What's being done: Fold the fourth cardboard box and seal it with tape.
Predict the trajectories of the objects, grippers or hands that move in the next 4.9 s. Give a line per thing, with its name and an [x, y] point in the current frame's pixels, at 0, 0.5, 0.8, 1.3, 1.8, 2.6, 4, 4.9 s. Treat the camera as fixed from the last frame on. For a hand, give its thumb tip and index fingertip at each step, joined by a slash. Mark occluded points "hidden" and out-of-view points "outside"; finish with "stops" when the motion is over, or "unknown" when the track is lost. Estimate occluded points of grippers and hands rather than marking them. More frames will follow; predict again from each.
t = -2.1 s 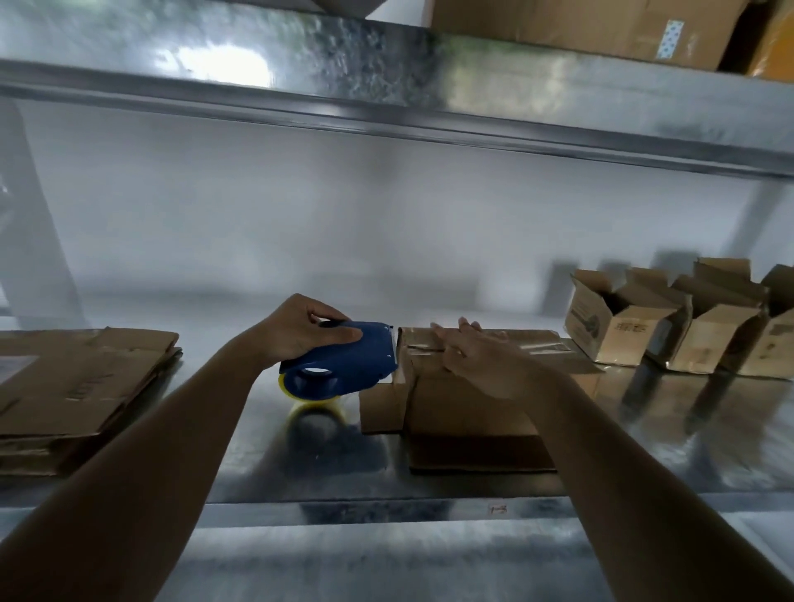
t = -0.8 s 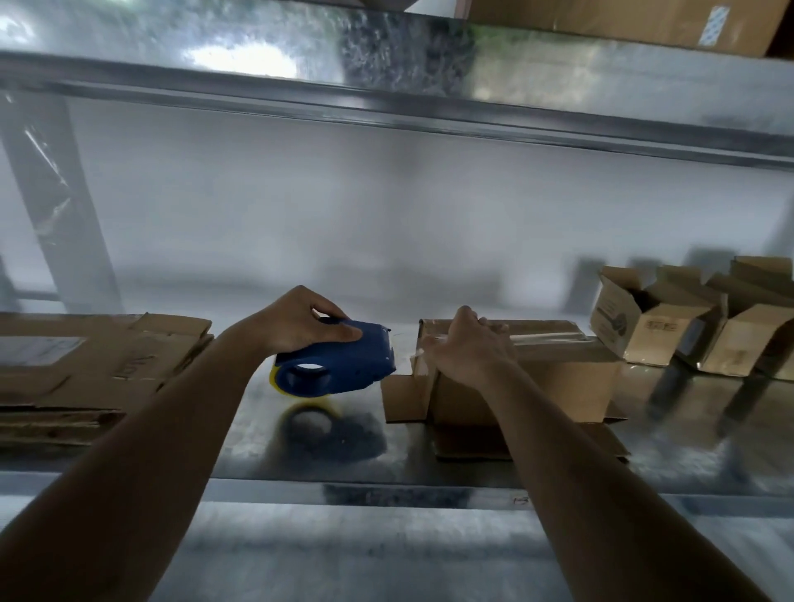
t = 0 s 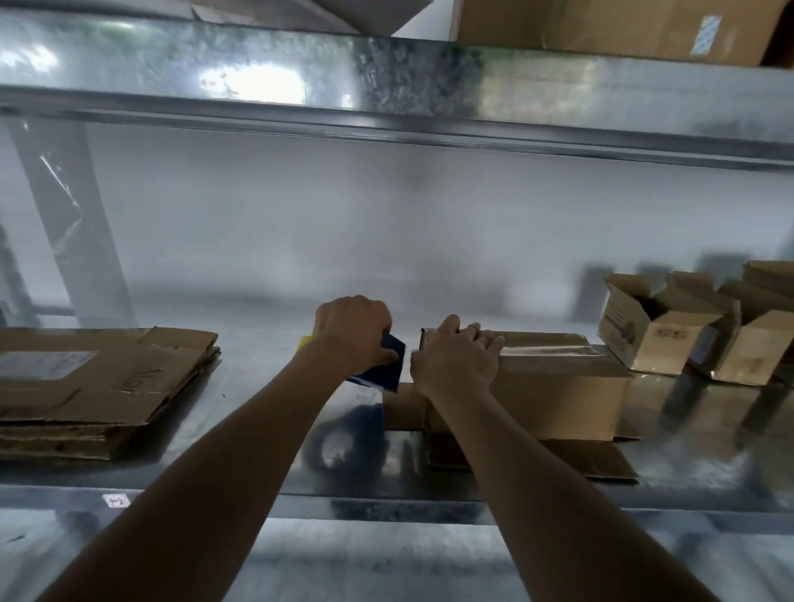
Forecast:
blue tape dispenser: [370, 360] [348, 342] [338, 346] [398, 362] [466, 382] [502, 376] [572, 470] [405, 351]
long cardboard box with a white label: [521, 389] [505, 368] [463, 379] [496, 396] [509, 396] stops
left hand: [400, 343]/[382, 328] [352, 342]/[356, 315] [340, 341]/[342, 308] [400, 354]/[404, 315] [467, 384]/[456, 328] [510, 374]/[491, 316] [572, 465]/[596, 402] [414, 347]/[433, 315]
right hand: [421, 350]/[455, 327] [436, 345]/[443, 335] [438, 365]/[427, 343] [492, 411]/[488, 365] [553, 359]/[521, 354] [582, 359]/[555, 370] [609, 439]/[609, 433] [583, 381]/[592, 380]

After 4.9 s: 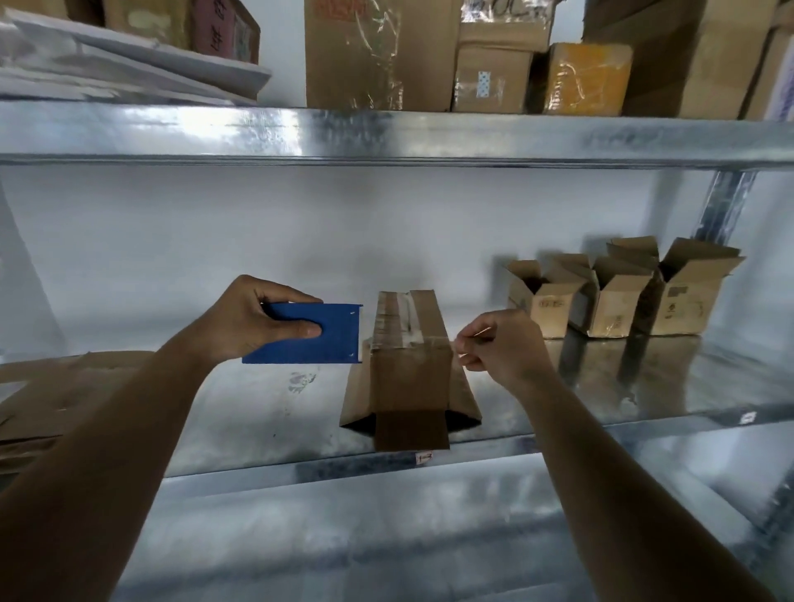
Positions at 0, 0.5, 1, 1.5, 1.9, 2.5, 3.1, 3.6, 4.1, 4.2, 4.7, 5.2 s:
blue tape dispenser: [305, 334] [315, 349] [326, 350] [314, 353] [299, 365] [343, 356] [326, 351] [301, 339] [279, 331] [274, 334] [259, 340] [247, 350]
long cardboard box with a white label: [411, 366] [411, 366] [411, 366] [407, 366] [404, 363] [406, 362] [401, 359] [399, 358] [394, 363] [398, 365] stops
left hand: [313, 330]/[325, 303] [325, 347]/[332, 322] [335, 348]/[343, 323] [320, 349]/[329, 326] [313, 361]/[317, 340] [348, 342]/[338, 333] [334, 337]/[323, 336] [308, 328]/[305, 321] [283, 330]/[281, 303] [281, 333]/[278, 307] [264, 336]/[265, 312] [254, 348]/[253, 323]
right hand: [455, 343]/[461, 341] [452, 364]/[457, 358] [471, 336]/[471, 331] [405, 361]/[401, 340] [370, 345]/[399, 345] [360, 352]/[396, 332] [369, 343]/[395, 336] [366, 348]/[380, 334] [384, 368]/[386, 316] [356, 365]/[361, 317] [376, 359]/[361, 331] [313, 344]/[347, 326]

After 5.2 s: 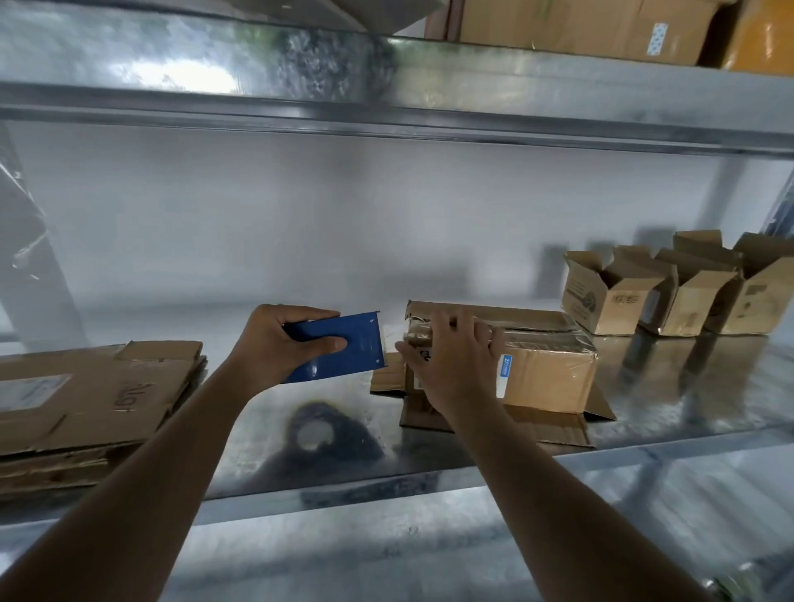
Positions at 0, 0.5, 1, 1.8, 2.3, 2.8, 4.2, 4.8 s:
blue tape dispenser: [333, 346] [324, 352] [306, 355] [382, 368] [410, 386] [427, 365] [351, 355] [374, 357]
long cardboard box with a white label: [496, 366] [496, 370] [437, 361] [456, 362] [456, 362] [456, 362] [456, 362] [448, 342]
left hand: [340, 344]/[339, 315] [331, 347]/[330, 320] [307, 351]/[311, 321] [374, 364]/[371, 317] [415, 387]/[400, 333] [428, 356]/[438, 310] [359, 351]/[362, 319] [378, 356]/[383, 329]
right hand: [400, 341]/[432, 320] [396, 362]/[424, 335] [416, 367]/[414, 349] [474, 354]/[455, 322] [481, 356]/[471, 373] [482, 344]/[477, 344] [516, 347]/[519, 344] [487, 327]/[490, 314]

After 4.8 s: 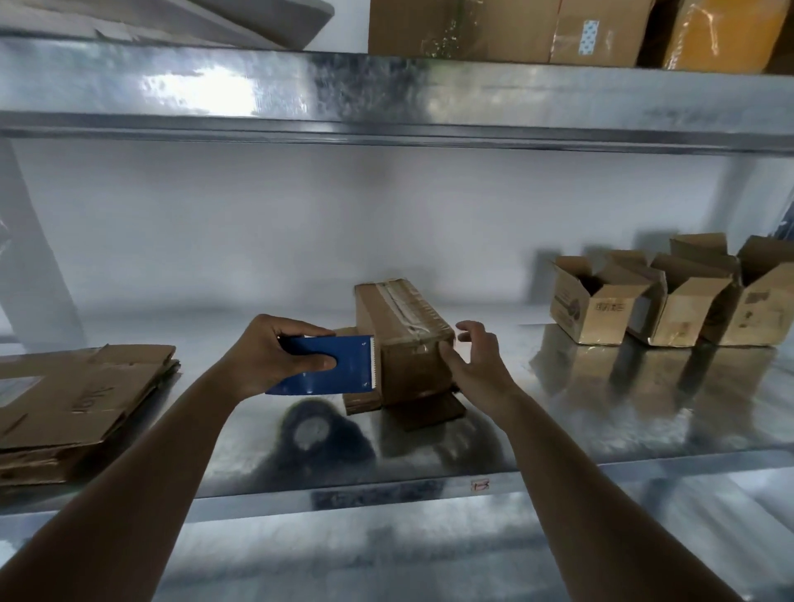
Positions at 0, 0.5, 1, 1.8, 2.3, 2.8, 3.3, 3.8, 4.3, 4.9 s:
blue tape dispenser: [323, 365] [331, 360] [333, 357] [320, 356] [291, 360] [333, 351] [306, 344] [281, 350] [279, 355] [319, 363]
long cardboard box with a white label: [404, 351] [400, 345] [392, 336] [386, 337] [386, 340] [393, 330] [392, 333] [400, 334] [396, 337] [392, 341]
left hand: [327, 365]/[333, 337] [335, 357]/[345, 330] [336, 355]/[344, 328] [323, 355]/[331, 326] [298, 356]/[294, 331] [334, 341]/[329, 330] [346, 335]/[334, 319] [340, 344]/[335, 326] [340, 343]/[332, 328] [333, 357]/[321, 341]
right hand: [445, 336]/[453, 322] [449, 336]/[443, 329] [442, 322]/[450, 314] [399, 330]/[391, 318] [375, 339]/[389, 321] [365, 339]/[386, 334] [359, 334]/[383, 329] [360, 334]/[385, 328] [353, 340]/[380, 325] [374, 343]/[385, 319]

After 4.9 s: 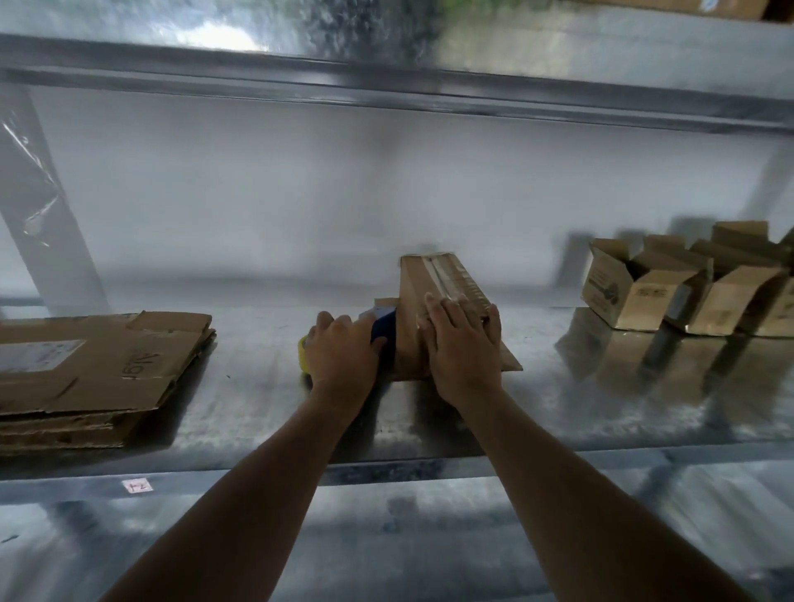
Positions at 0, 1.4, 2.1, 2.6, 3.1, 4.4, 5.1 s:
blue tape dispenser: [366, 338] [330, 352] stops
long cardboard box with a white label: [443, 318] [477, 349] [484, 350] [487, 350] [488, 348] [489, 343] [504, 340]
left hand: [381, 332]/[366, 315] [438, 343]/[443, 318] [461, 345]/[449, 320] [472, 354]/[492, 314] [468, 343]/[490, 316] [462, 344]/[452, 295] [450, 372]/[462, 304]
right hand: [425, 319]/[433, 296] [470, 344]/[463, 327] [512, 345]/[500, 318] [519, 347]/[509, 317] [525, 334]/[516, 308] [511, 332]/[511, 310] [470, 337]/[484, 330]

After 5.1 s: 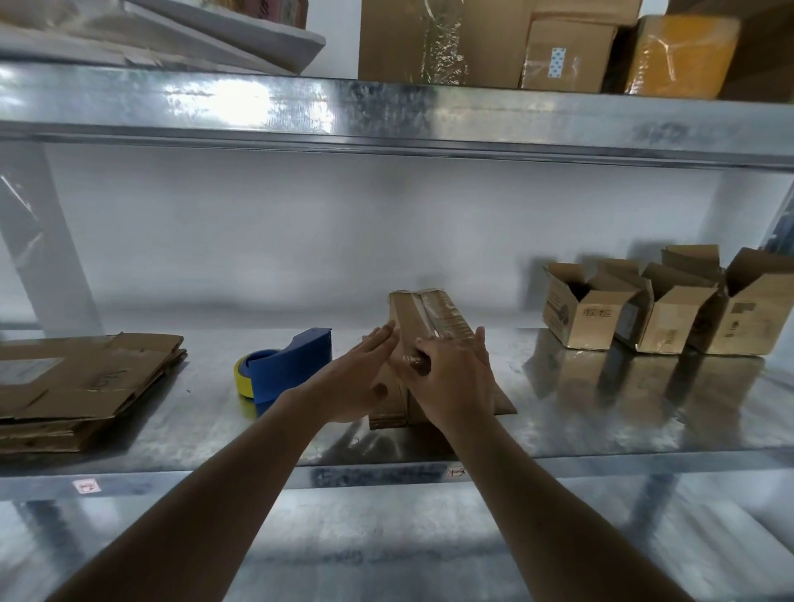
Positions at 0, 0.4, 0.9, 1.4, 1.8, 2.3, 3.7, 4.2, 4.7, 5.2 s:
long cardboard box with a white label: [432, 355] [446, 366] [460, 370] [493, 369] [477, 372] [479, 374] [479, 374] [482, 373] [459, 372] [434, 363]
left hand: [387, 385]/[398, 323] [398, 364]/[409, 308] [405, 362]/[413, 311] [421, 349]/[425, 319] [395, 328]/[412, 318] [400, 344]/[409, 329] [403, 366]/[416, 331] [404, 370]/[416, 330] [380, 367]/[396, 313] [395, 363]/[403, 337]
right hand: [394, 351]/[418, 346] [433, 354]/[446, 331] [465, 360]/[468, 340] [486, 376]/[493, 327] [429, 362]/[442, 329] [403, 360]/[436, 343] [411, 359]/[433, 342] [409, 347]/[433, 348] [396, 362]/[421, 350] [435, 358]/[419, 342]

